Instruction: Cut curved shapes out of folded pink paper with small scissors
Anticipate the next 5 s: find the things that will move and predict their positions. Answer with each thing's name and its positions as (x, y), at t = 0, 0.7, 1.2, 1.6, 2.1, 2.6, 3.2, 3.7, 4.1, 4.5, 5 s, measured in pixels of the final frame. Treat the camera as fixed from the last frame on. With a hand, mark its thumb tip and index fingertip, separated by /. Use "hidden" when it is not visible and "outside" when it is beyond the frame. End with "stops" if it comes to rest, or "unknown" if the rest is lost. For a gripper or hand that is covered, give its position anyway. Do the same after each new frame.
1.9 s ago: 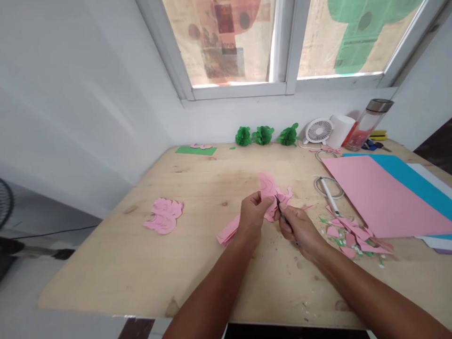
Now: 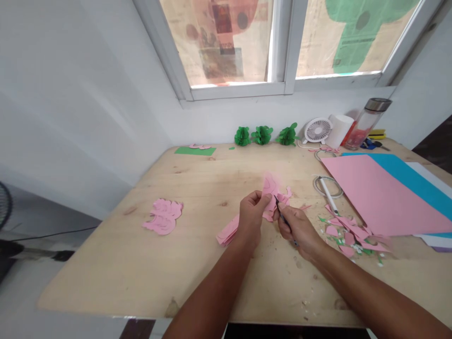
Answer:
small dark scissors: (281, 214) (282, 215) (281, 214) (281, 214) (282, 214) (282, 214) (282, 214) (282, 214) (282, 214) (286, 214) (295, 202)
right hand: (279, 203)/(277, 219) (280, 203)/(276, 219) (279, 203)/(278, 221) (279, 203)/(276, 220) (279, 204)/(276, 220) (278, 204)/(276, 220) (279, 204)/(276, 220) (279, 205)/(276, 220) (278, 204)/(278, 219) (281, 203)/(279, 219) (284, 200)/(286, 209)

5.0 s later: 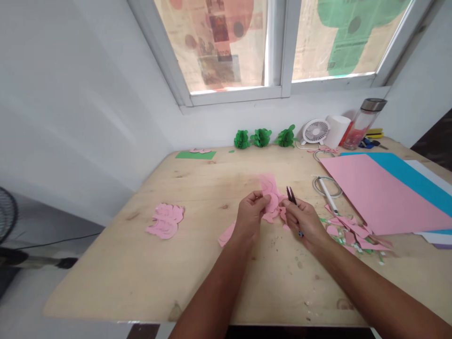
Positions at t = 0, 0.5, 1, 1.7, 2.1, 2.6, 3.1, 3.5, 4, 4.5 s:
small dark scissors: (294, 202) (295, 202) (299, 202) (299, 202) (301, 200) (299, 200) (297, 201) (294, 202) (284, 209) (282, 210)
left hand: (273, 197)/(266, 198) (275, 197)/(272, 205) (279, 201)/(276, 209) (282, 202)/(273, 204) (280, 200)/(274, 204) (278, 198)/(275, 203) (275, 196)/(271, 200) (270, 194)/(266, 198) (267, 193)/(264, 197) (264, 193)/(261, 196)
right hand: (284, 201)/(286, 210) (281, 204)/(283, 208) (285, 203)/(283, 199) (287, 202)/(285, 203) (289, 200)/(287, 201) (287, 201)/(287, 203) (284, 202)/(284, 205) (292, 199)/(285, 208) (281, 203)/(281, 219) (281, 204)/(276, 216)

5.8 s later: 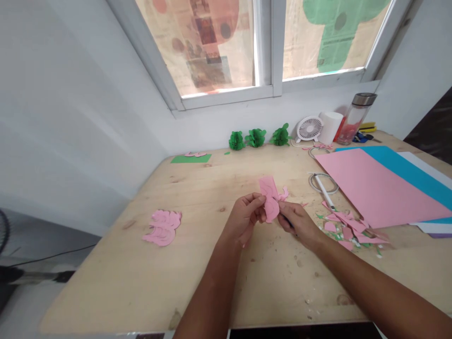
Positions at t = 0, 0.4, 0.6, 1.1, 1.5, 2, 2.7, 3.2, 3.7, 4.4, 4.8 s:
small dark scissors: (282, 214) (283, 213) (283, 213) (285, 214) (286, 216) (287, 219) (288, 200) (290, 220) stops
left hand: (267, 197)/(266, 205) (267, 198)/(266, 205) (267, 198)/(266, 206) (268, 199)/(266, 209) (272, 201)/(269, 211) (275, 201)/(270, 211) (275, 201)/(273, 210) (277, 203)/(276, 214) (277, 204)/(275, 219) (270, 199)/(270, 206) (273, 200)/(271, 203)
right hand: (278, 202)/(285, 224) (279, 202)/(285, 222) (279, 202)/(284, 222) (280, 203)/(285, 222) (281, 200)/(278, 221) (280, 200)/(280, 220) (280, 202)/(276, 201) (280, 201)/(279, 213) stops

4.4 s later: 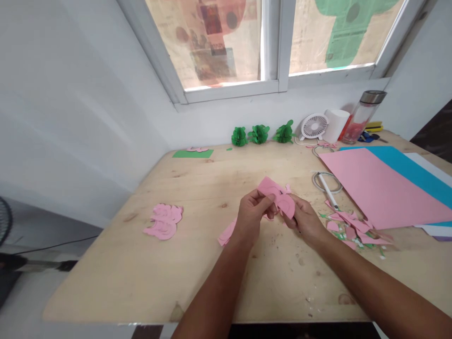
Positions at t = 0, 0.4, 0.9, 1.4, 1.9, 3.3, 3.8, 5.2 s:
right hand: (283, 198)/(283, 212) (283, 200)/(281, 212) (283, 200)/(282, 213) (283, 199)/(284, 215) (283, 200)/(289, 221) stops

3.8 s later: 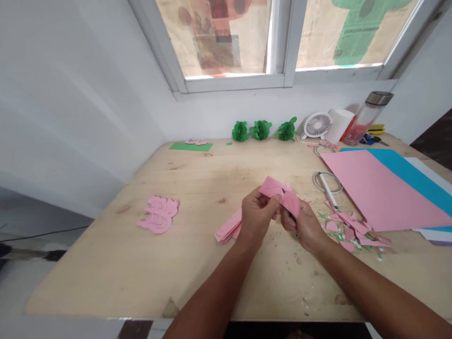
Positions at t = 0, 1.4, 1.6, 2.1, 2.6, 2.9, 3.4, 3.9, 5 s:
small dark scissors: (291, 215) (291, 215) (291, 215) (291, 215) (291, 216) (291, 216) (291, 217) (282, 196) (282, 195)
right hand: (284, 198)/(291, 221) (284, 200)/(288, 219) (284, 199)/(287, 218) (283, 201)/(289, 221) (283, 200)/(288, 220) (283, 200)/(289, 220) (282, 199)/(286, 216) (281, 200)/(279, 215) (280, 200)/(280, 213)

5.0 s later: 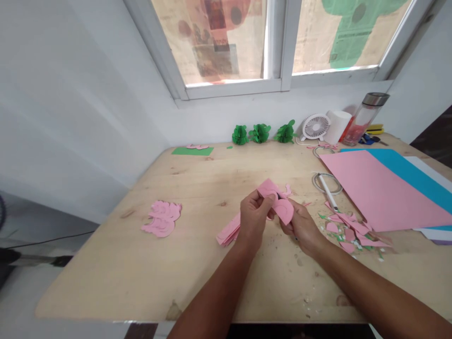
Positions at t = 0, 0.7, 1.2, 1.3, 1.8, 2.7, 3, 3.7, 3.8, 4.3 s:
small dark scissors: (280, 197) (281, 198) (280, 200) (280, 200) (279, 204) (280, 205) stops
left hand: (275, 194)/(276, 198) (277, 195)/(277, 198) (277, 197)/(277, 200) (277, 197)/(275, 203) (275, 196)/(270, 204) stops

